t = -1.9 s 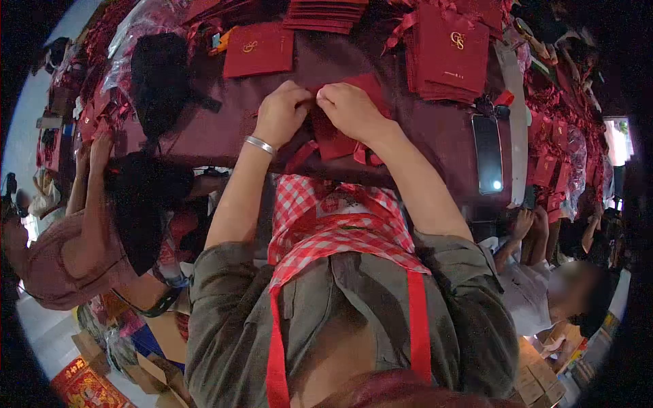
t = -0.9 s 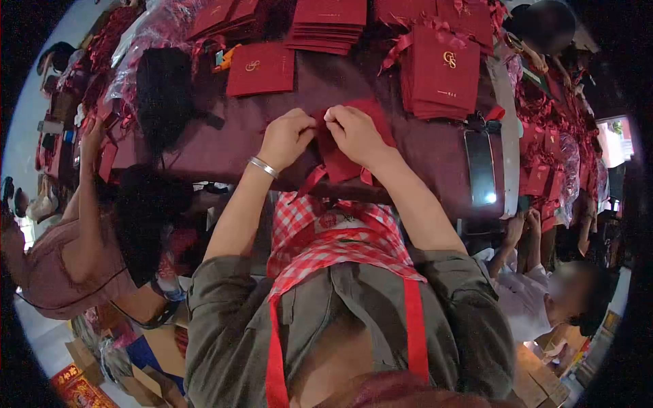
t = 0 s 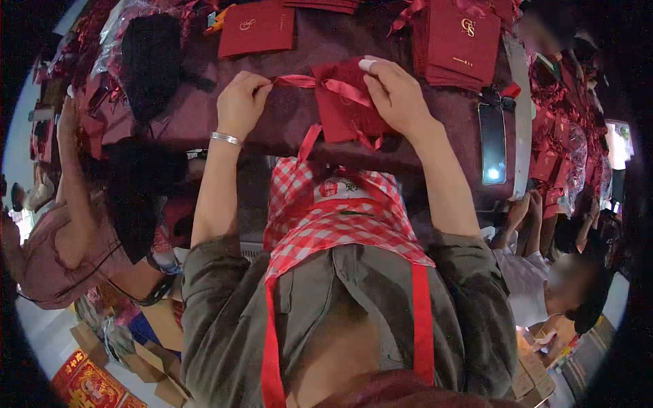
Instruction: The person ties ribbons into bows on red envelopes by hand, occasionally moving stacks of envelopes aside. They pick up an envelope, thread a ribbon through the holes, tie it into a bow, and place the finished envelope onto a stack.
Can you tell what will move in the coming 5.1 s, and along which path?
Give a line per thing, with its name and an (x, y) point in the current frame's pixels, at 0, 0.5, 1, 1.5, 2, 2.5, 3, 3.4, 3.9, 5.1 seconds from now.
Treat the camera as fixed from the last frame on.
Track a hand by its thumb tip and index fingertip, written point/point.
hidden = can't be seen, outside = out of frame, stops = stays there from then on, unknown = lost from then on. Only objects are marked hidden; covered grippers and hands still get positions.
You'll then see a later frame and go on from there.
red satin ribbon: (342, 89) (344, 92) (343, 100) (356, 105) (357, 102) (345, 82) stops
left hand: (268, 85)/(265, 83) (271, 86)/(268, 82) (298, 94)/(298, 90) (327, 100)/(327, 97) (331, 102)/(330, 104) (327, 96)/(327, 96) (331, 124)/(329, 122) (329, 135)/(328, 125) (329, 131)/(330, 122) (333, 133)/(333, 118)
right hand: (369, 79)/(364, 63) (373, 167)/(369, 153) (379, 168)/(371, 159) (385, 177)/(374, 166) (391, 157)/(392, 151) (355, 109)/(355, 104) (352, 103)/(356, 96) (353, 104)/(355, 97) (355, 100)/(360, 93) (354, 120)/(351, 116)

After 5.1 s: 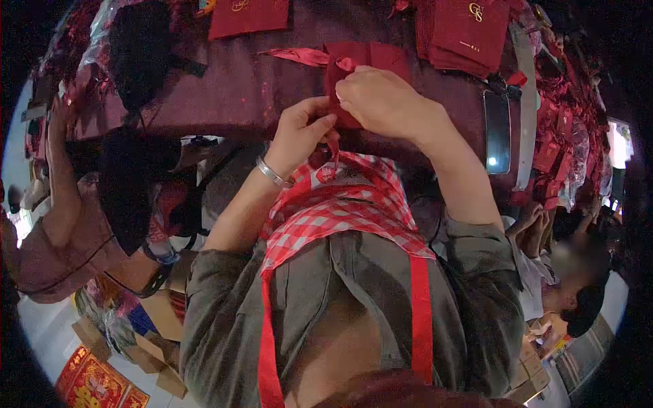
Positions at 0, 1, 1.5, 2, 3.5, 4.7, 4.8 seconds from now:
red envelope with gold logo: (367, 82) (359, 73) stops
red satin ribbon: (342, 63) (338, 64) (338, 66) (341, 62) (356, 59) (326, 66) (326, 66)
left hand: (331, 117)/(331, 102) (330, 113)/(329, 96) (329, 114)/(328, 99) (329, 114)/(327, 94) (305, 94)/(301, 89) (273, 44)/(273, 37) (275, 45)/(273, 39)
right hand: (354, 104)/(350, 99) (341, 109)/(341, 99) (339, 101)/(343, 100) (339, 103)/(338, 90) (386, 92)/(389, 66) stops

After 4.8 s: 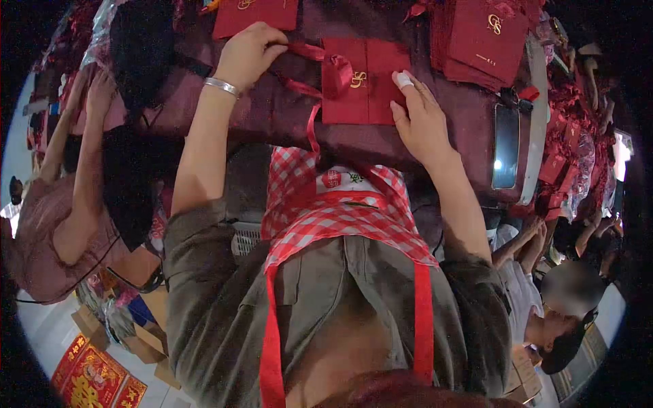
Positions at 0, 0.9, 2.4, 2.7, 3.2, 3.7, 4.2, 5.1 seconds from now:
red satin ribbon: (336, 69) (329, 71) (295, 62) (295, 59) (297, 63) (302, 61) (306, 62) (324, 72)
left hand: (282, 46)/(281, 39) (268, 84)/(272, 72) (281, 86)/(276, 78) (280, 86)/(276, 79) (277, 88)/(270, 81) (273, 85)/(265, 80) (267, 86)/(255, 79) (319, 76)/(297, 41)
right hand: (394, 103)/(399, 77) (398, 102)/(398, 75) (338, 74)/(332, 54) (340, 62)/(338, 50) (344, 56)/(347, 50) (341, 74)/(343, 58) (327, 91)/(336, 58) (351, 130)/(362, 82)

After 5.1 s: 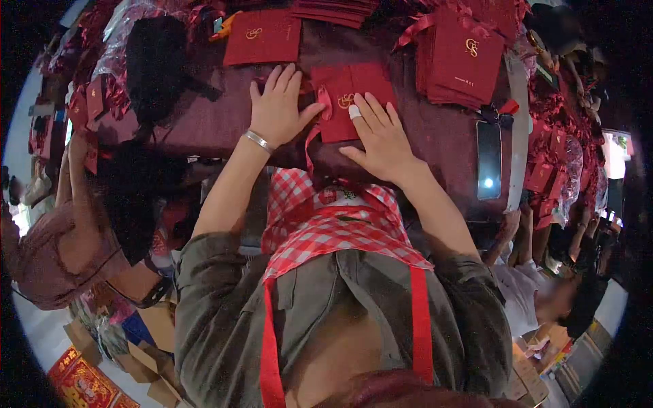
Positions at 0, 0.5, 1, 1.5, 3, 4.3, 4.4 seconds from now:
red envelope with gold logo: (354, 101) (355, 143) (466, 45) (471, 55) stops
red satin ribbon: (322, 100) (315, 130) (496, 32) stops
left hand: (318, 104)/(298, 71) (277, 97)/(264, 83) (281, 101)/(275, 92) (282, 103)/(277, 94) (274, 96)/(270, 89) (365, 137)/(372, 134) (370, 141)/(378, 139)
right hand: (346, 152)/(355, 109) (387, 164)/(378, 147) (486, 48)/(509, 49) (501, 81)/(522, 79) (476, 161)/(506, 150) (379, 174)/(387, 160) (381, 174)/(390, 161)

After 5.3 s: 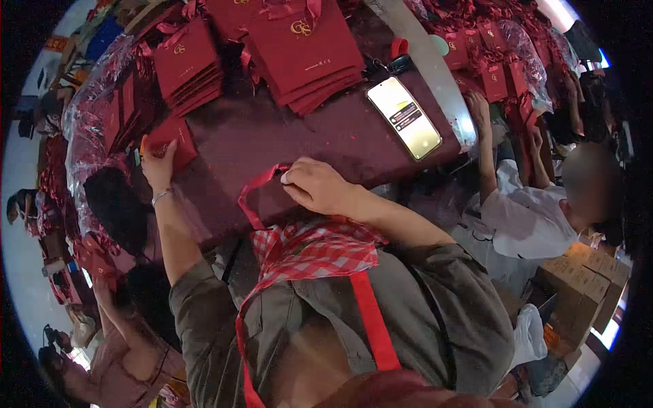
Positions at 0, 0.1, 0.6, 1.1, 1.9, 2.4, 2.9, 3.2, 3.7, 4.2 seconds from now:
red envelope with gold logo: (170, 144) (170, 144) (203, 173) (249, 187) (261, 189) (258, 179) (254, 176) (253, 166) (251, 161) (268, 191)
red satin ribbon: (257, 182) (258, 182) (257, 183) (281, 211) (303, 214) (300, 213) (297, 212) (298, 212) (293, 211) (285, 208)
left hand: (176, 142)/(146, 139) (171, 143)/(138, 143) (191, 180)/(167, 174) (223, 196)/(207, 194) (227, 181)/(223, 168) (192, 203)/(195, 190) (217, 201)/(197, 185) (220, 198)/(197, 192) (226, 179)/(220, 168) (244, 188)/(240, 177)
right hand: (288, 190)/(287, 182) (287, 189)/(287, 182) (287, 189)/(287, 180) (282, 192)/(281, 186) (279, 187)/(277, 181) (279, 183)/(278, 177) (281, 182)/(279, 175) (285, 179)/(278, 172) (283, 178)/(279, 172) (248, 174)/(244, 166)

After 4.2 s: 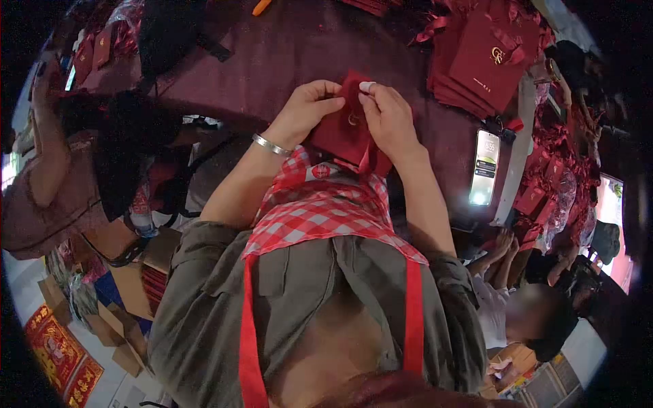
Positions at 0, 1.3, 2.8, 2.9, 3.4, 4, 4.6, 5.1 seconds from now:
red envelope with gold logo: (352, 124) (356, 125) (360, 125) (359, 125) (363, 122) (359, 125) (360, 108) (363, 102)
red satin ribbon: (367, 153) (368, 150) (357, 144) (356, 143) (362, 137) (356, 146) (352, 95) (356, 95)
left hand: (341, 103)/(345, 91) (344, 98)/(351, 90) (342, 101)/(345, 83) (342, 99)/(345, 83) (333, 91)/(340, 82) (333, 83)/(337, 77) (290, 53)/(286, 49) (299, 54)/(295, 43)
right hand: (364, 97)/(364, 88) (369, 100)/(370, 92) (346, 88)/(352, 86) (347, 88)/(352, 85) (355, 88)/(353, 81) (350, 95)/(353, 77) (358, 83)/(363, 64) (359, 136)/(368, 118)

